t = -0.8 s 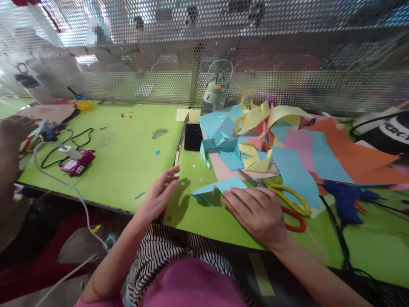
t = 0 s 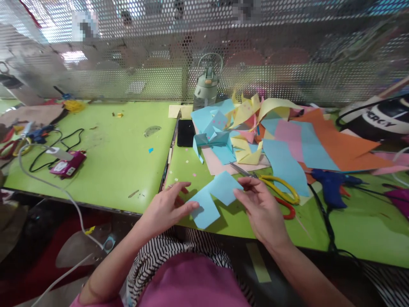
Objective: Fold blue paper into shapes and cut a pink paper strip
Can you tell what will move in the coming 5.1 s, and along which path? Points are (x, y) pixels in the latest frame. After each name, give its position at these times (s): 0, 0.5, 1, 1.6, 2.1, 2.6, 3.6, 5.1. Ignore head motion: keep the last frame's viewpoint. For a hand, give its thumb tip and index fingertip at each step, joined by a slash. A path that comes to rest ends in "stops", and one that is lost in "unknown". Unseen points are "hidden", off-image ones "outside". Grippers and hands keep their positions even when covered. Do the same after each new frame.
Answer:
blue folded paper glasses: (214, 196) (205, 193) (205, 191) (204, 188) (204, 191) (205, 194) (206, 195) (207, 190)
left hand: (196, 200)/(192, 183) (185, 184)/(190, 177) (196, 195)/(202, 195) (203, 205)/(205, 195) (196, 200)/(205, 191) (199, 199)/(206, 192) (197, 201)/(204, 196) (193, 191)/(201, 187)
right hand: (234, 188)/(238, 180) (225, 189)/(226, 184) (212, 201)/(207, 198) (212, 202)/(204, 197) (211, 186)/(206, 188) (207, 189)/(206, 191) (211, 195)/(202, 192) (215, 192)/(212, 183)

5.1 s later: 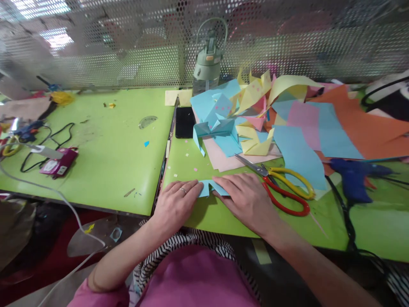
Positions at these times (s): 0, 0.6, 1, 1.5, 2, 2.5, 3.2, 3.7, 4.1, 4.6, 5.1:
blue folded paper glasses: (210, 187) (211, 192) (212, 194) (213, 194) (213, 194) (213, 195) (221, 202) (222, 208) (203, 177) (206, 176) (202, 174)
left hand: (194, 189)/(203, 184) (200, 198)/(208, 190) (222, 241)/(211, 195) (222, 243)/(213, 195) (227, 242)/(212, 198) (233, 254)/(219, 206) (205, 225)/(200, 198) (198, 206)/(201, 193) (186, 179)/(182, 181) (188, 172)/(187, 172) (186, 175)/(184, 176)
right hand: (218, 189)/(215, 179) (221, 189)/(217, 188) (215, 217)/(216, 194) (218, 215)/(218, 204) (216, 222)/(218, 203) (228, 229)/(224, 210) (267, 201)/(260, 177) (337, 213)/(323, 205) (351, 193)/(337, 193) (366, 173)/(357, 172) (367, 175)/(381, 188)

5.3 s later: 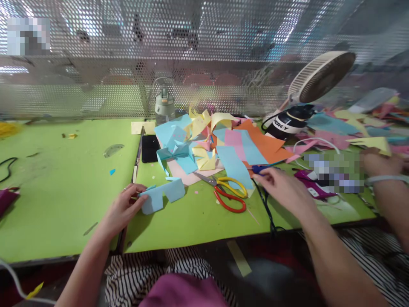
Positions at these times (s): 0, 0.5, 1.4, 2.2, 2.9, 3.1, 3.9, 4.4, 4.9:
blue folded paper glasses: (163, 194) (163, 194) (161, 226) (162, 229) (143, 186) (144, 184) (161, 193) stops
red and yellow scissors: (224, 188) (237, 187) (237, 170) stops
dark metal tweezers: hidden (219, 188) (219, 188) (219, 188) (219, 188) (219, 188) (220, 180) (211, 185) (211, 185)
left hand: (147, 193)/(148, 194) (148, 197)/(149, 196) (147, 212)/(148, 215) (148, 216)/(152, 216) (125, 185)/(127, 188) (126, 185)/(127, 185) (144, 193)/(144, 194) stops
right hand: (253, 176)/(257, 177) (241, 189)/(238, 182) (199, 182)/(195, 180) (167, 187)/(160, 181) (208, 196)/(201, 185) (180, 213)/(176, 193) (228, 184)/(224, 180) (215, 196)/(203, 189) (222, 188)/(213, 181)

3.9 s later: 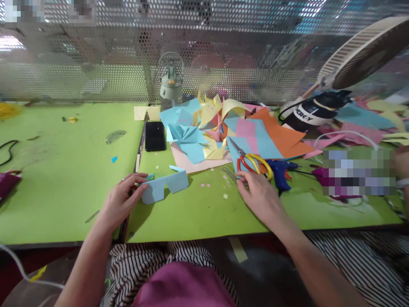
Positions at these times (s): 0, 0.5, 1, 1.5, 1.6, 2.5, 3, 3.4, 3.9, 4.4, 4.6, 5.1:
red and yellow scissors: (251, 164) (251, 164) (251, 164) (251, 164) (251, 164) (251, 164) (245, 168) (230, 168) stops
pink paper rectangle: (247, 131) (247, 131) (247, 131) (247, 131) (247, 131) (247, 131) (247, 131) (247, 131) (245, 130) (273, 115) (292, 123) (187, 218)
dark metal tweezers: (231, 175) (211, 180) stops
left hand: (147, 184)/(147, 184) (147, 184)/(146, 184) (147, 183)/(149, 183) (179, 218)/(185, 217) (188, 236)/(191, 236) (186, 239)/(193, 240) (186, 239)/(193, 240) (185, 238)/(192, 239) (185, 235)/(191, 237) (184, 235)/(190, 237) (185, 230)/(191, 232) (178, 238)/(175, 205)
right hand: (238, 178)/(233, 174) (223, 190)/(210, 182) (232, 182)/(221, 174) (224, 127)/(221, 132) (218, 128)/(217, 129) (247, 132)/(246, 130) (241, 165)/(248, 157) (248, 142)/(253, 138) (248, 134)/(253, 132) (282, 97)/(288, 95) (311, 101)/(316, 97) (207, 237)/(203, 222)

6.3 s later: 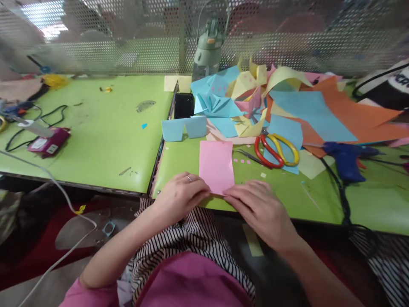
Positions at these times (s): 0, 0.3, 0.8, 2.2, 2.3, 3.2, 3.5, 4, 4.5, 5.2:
pink paper rectangle: (217, 167) (219, 165) (223, 164) (216, 171) (208, 170) (207, 170) (205, 171) (203, 169) stops
left hand: (210, 195)/(209, 195) (206, 178)/(204, 186) (210, 185)/(209, 188) (206, 200)/(205, 201) (203, 201)/(202, 202) (201, 208)/(217, 200) (196, 222)/(216, 204) (187, 220)/(208, 202) (184, 224)/(195, 198) (186, 218)/(193, 197)
right hand: (229, 196)/(223, 195) (237, 185)/(229, 180) (236, 189)/(232, 187) (224, 201)/(226, 203) (224, 200)/(224, 202) (225, 195)/(229, 198) (243, 202)/(234, 197) (223, 212)/(215, 198) (221, 210)/(216, 198) (221, 199)/(222, 199)

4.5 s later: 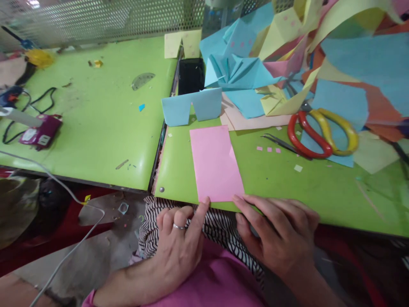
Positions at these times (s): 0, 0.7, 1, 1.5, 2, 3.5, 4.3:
left hand: (193, 223)/(207, 198) (195, 218)/(204, 196) (202, 220)/(210, 196) (211, 225)/(215, 198) (228, 233)/(222, 201) (222, 231)/(218, 202) (225, 229)/(226, 201)
right hand: (238, 210)/(234, 197) (240, 199)/(241, 198) (238, 200)/(241, 197) (238, 196)/(244, 203) (237, 194)/(243, 201) (236, 194)/(244, 202) (255, 203)/(243, 190)

